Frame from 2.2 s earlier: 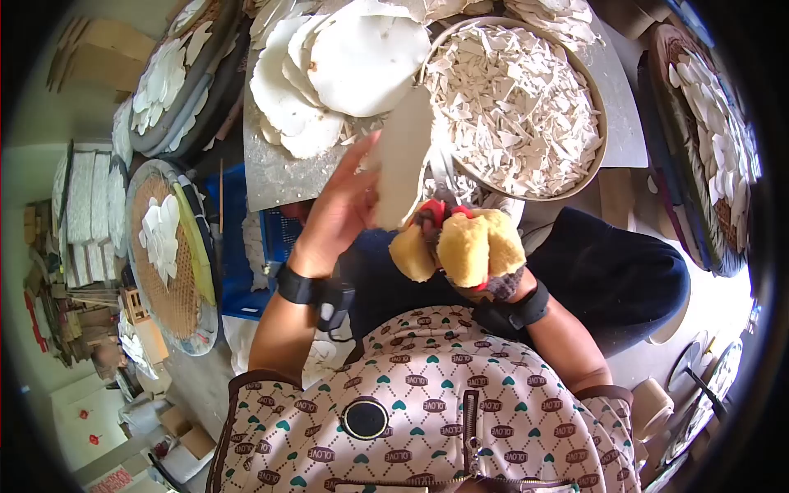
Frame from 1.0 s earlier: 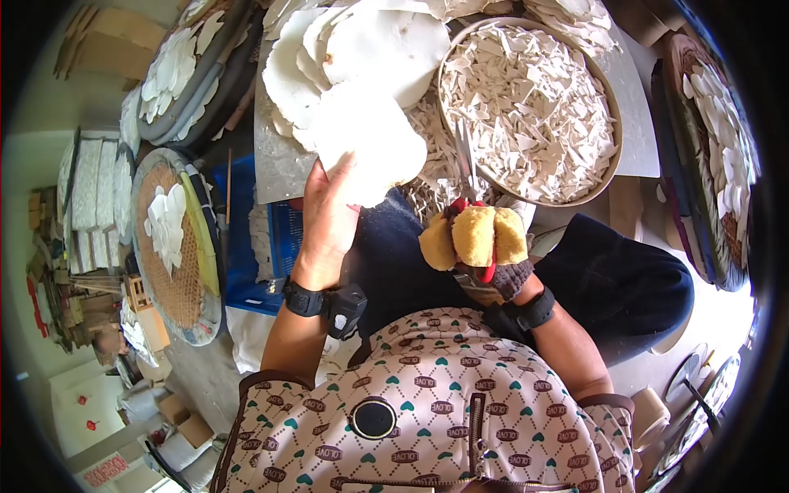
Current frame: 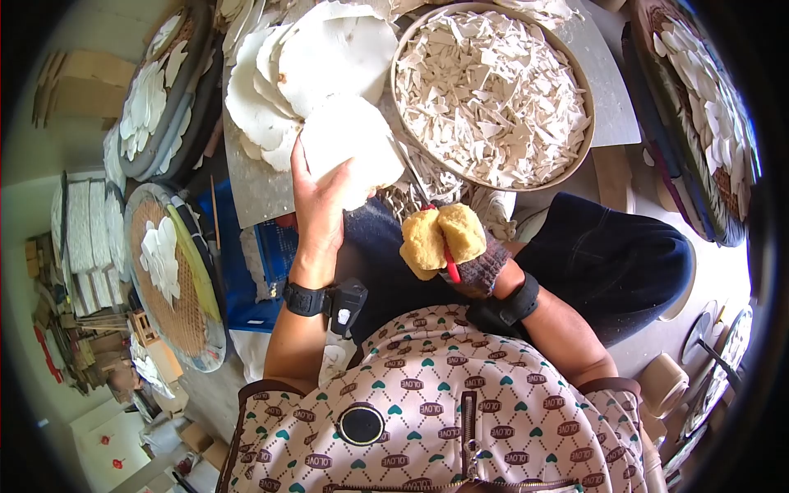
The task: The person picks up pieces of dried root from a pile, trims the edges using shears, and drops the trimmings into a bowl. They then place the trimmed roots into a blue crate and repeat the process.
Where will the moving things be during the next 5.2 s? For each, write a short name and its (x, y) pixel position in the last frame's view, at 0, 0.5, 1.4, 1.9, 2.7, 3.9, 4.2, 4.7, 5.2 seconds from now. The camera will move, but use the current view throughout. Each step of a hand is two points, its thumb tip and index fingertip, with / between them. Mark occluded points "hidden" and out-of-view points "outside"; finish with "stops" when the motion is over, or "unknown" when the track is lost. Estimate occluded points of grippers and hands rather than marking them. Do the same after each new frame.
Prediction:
red-handled shears with yellow padding: (428, 206) (425, 206) (424, 203) (441, 190) (432, 206) (439, 192) (445, 191) (441, 196) (459, 193)
rounded white root slice: (351, 149) (358, 155) (369, 176) (344, 168) (341, 164) (379, 143) (387, 138) (368, 96) (397, 113)
left hand: (355, 161)/(320, 129) (361, 169)/(337, 135) (370, 192)/(346, 151) (328, 186)/(333, 166) (344, 194)/(293, 153) (369, 161)/(349, 122) (372, 153)/(358, 117) (340, 116)/(353, 104) (366, 128)/(390, 121)
right hand: (427, 242)/(413, 230) (426, 234)/(409, 224) (415, 236)/(409, 225) (438, 220)/(427, 220) (438, 229)/(420, 220) (442, 217)/(419, 217) (445, 219)/(427, 216) (462, 219)/(439, 213) (466, 222)/(447, 209)

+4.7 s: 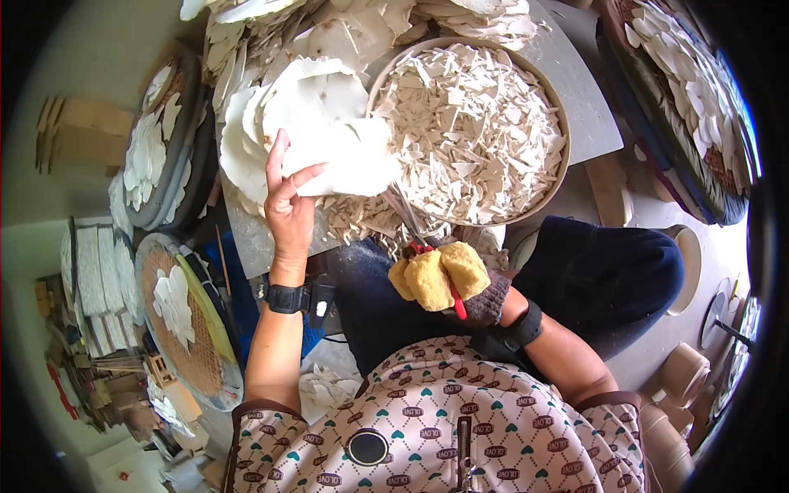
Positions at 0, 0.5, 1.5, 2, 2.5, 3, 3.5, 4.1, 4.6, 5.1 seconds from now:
red-handled shears with yellow padding: (418, 244) (435, 240) (429, 237) (421, 250) (426, 239) (421, 248) (411, 253) (410, 258) (396, 279) (391, 289)
rounded white root slice: (341, 158) (370, 170) (348, 196) (341, 195) (365, 213) (358, 225) (351, 236) (343, 231) (319, 260) hidden
left hand: (320, 179)/(328, 169) (345, 187)/(363, 180) (321, 208)/(293, 189) (331, 210)/(309, 185) (362, 221)/(337, 190) (353, 232)/(340, 193) (347, 243)/(337, 203) (329, 233)/(322, 204) (306, 263)/(308, 228) (175, 279)/(175, 266)
right hand: (439, 263)/(418, 260) (443, 265)/(425, 256) (432, 259)/(414, 255) (420, 287)/(410, 274) (429, 262)/(412, 260) (423, 275)/(409, 269) (415, 281)/(402, 275) (418, 278)/(403, 275) (408, 299)/(398, 299) (414, 321)/(399, 296)

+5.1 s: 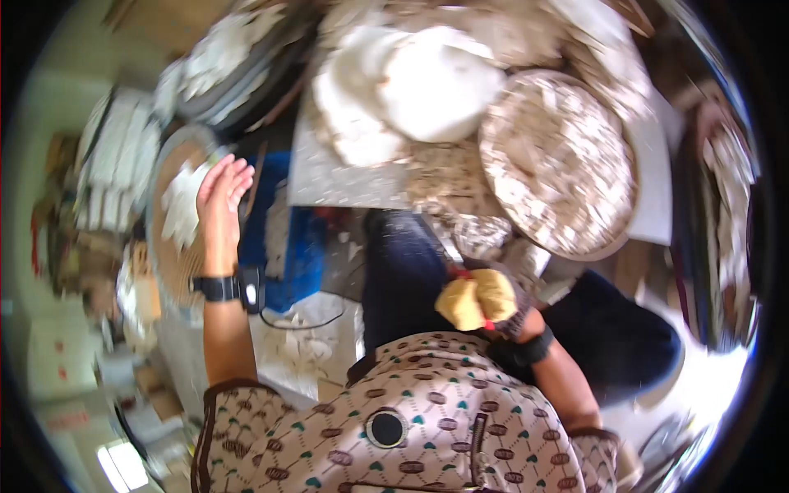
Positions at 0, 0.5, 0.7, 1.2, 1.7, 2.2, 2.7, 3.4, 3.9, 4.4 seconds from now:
red-handled shears with yellow padding: (457, 270) (476, 291) (475, 286) (480, 282) (489, 274) (490, 259) (484, 264) (477, 264) (488, 259) (497, 250)
large lobed white root slice: hidden outside outside outside outside outside (421, 11) (405, 56) (415, 97) (427, 111)
left hand: (228, 170)/(231, 157) (516, 166)/(534, 144) (528, 168)/(544, 142) (252, 333)/(250, 318) (375, 123)/(374, 100) outside (416, 36)/(417, 42) (355, 81)/(361, 58) (376, 118)/(369, 93) (395, 138)/(387, 113)
right hand: (467, 308)/(461, 279) (473, 317)/(469, 289) (475, 305)/(471, 285) (478, 302)/(476, 284) (485, 312)/(482, 281) (487, 292)/(485, 262) (480, 308)/(480, 263) (475, 291)/(472, 275) (485, 280)/(478, 263) (502, 262)/(489, 254)

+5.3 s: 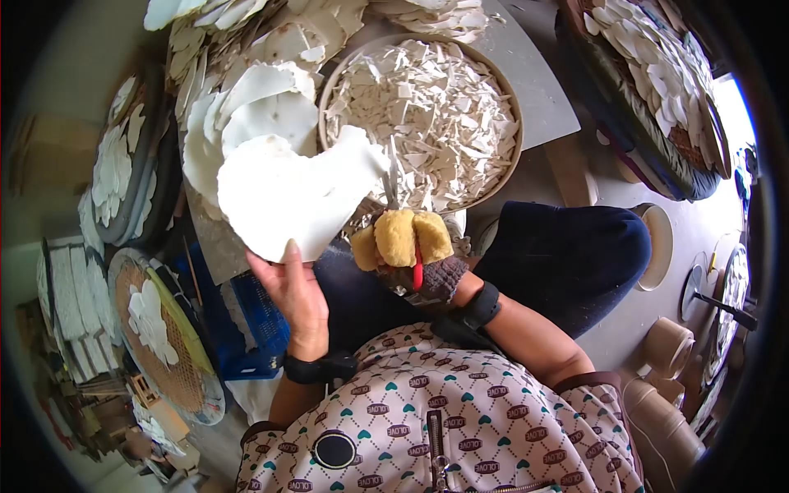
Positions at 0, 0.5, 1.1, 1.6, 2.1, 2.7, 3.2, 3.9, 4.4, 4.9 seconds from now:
red-handled shears with yellow padding: (398, 213) (393, 217) (399, 220) (401, 220) (410, 219) (401, 238) (399, 240) (399, 233) (393, 237) (368, 228)
large lobed white root slice: (293, 197) (288, 203) (294, 195) (296, 198) (299, 181) (312, 146) (326, 145) (360, 157) (398, 164) (378, 164)
left hand: (292, 246)/(257, 227) (301, 246)/(251, 233) (292, 243)/(247, 223) (296, 245)/(252, 221) (281, 221)/(245, 179) (323, 192)/(294, 170) (327, 194)/(303, 166) (343, 200)/(316, 154) (333, 197)/(328, 167) (316, 200)/(310, 174)
right hand: (390, 233)/(375, 227) (383, 259)/(376, 239) (396, 244)/(381, 241) (395, 256)/(385, 239) (409, 255)/(396, 235) (395, 276)/(382, 263) (393, 281)/(382, 269) (406, 272)/(388, 256) (407, 268)/(388, 259) (375, 269)/(362, 258)

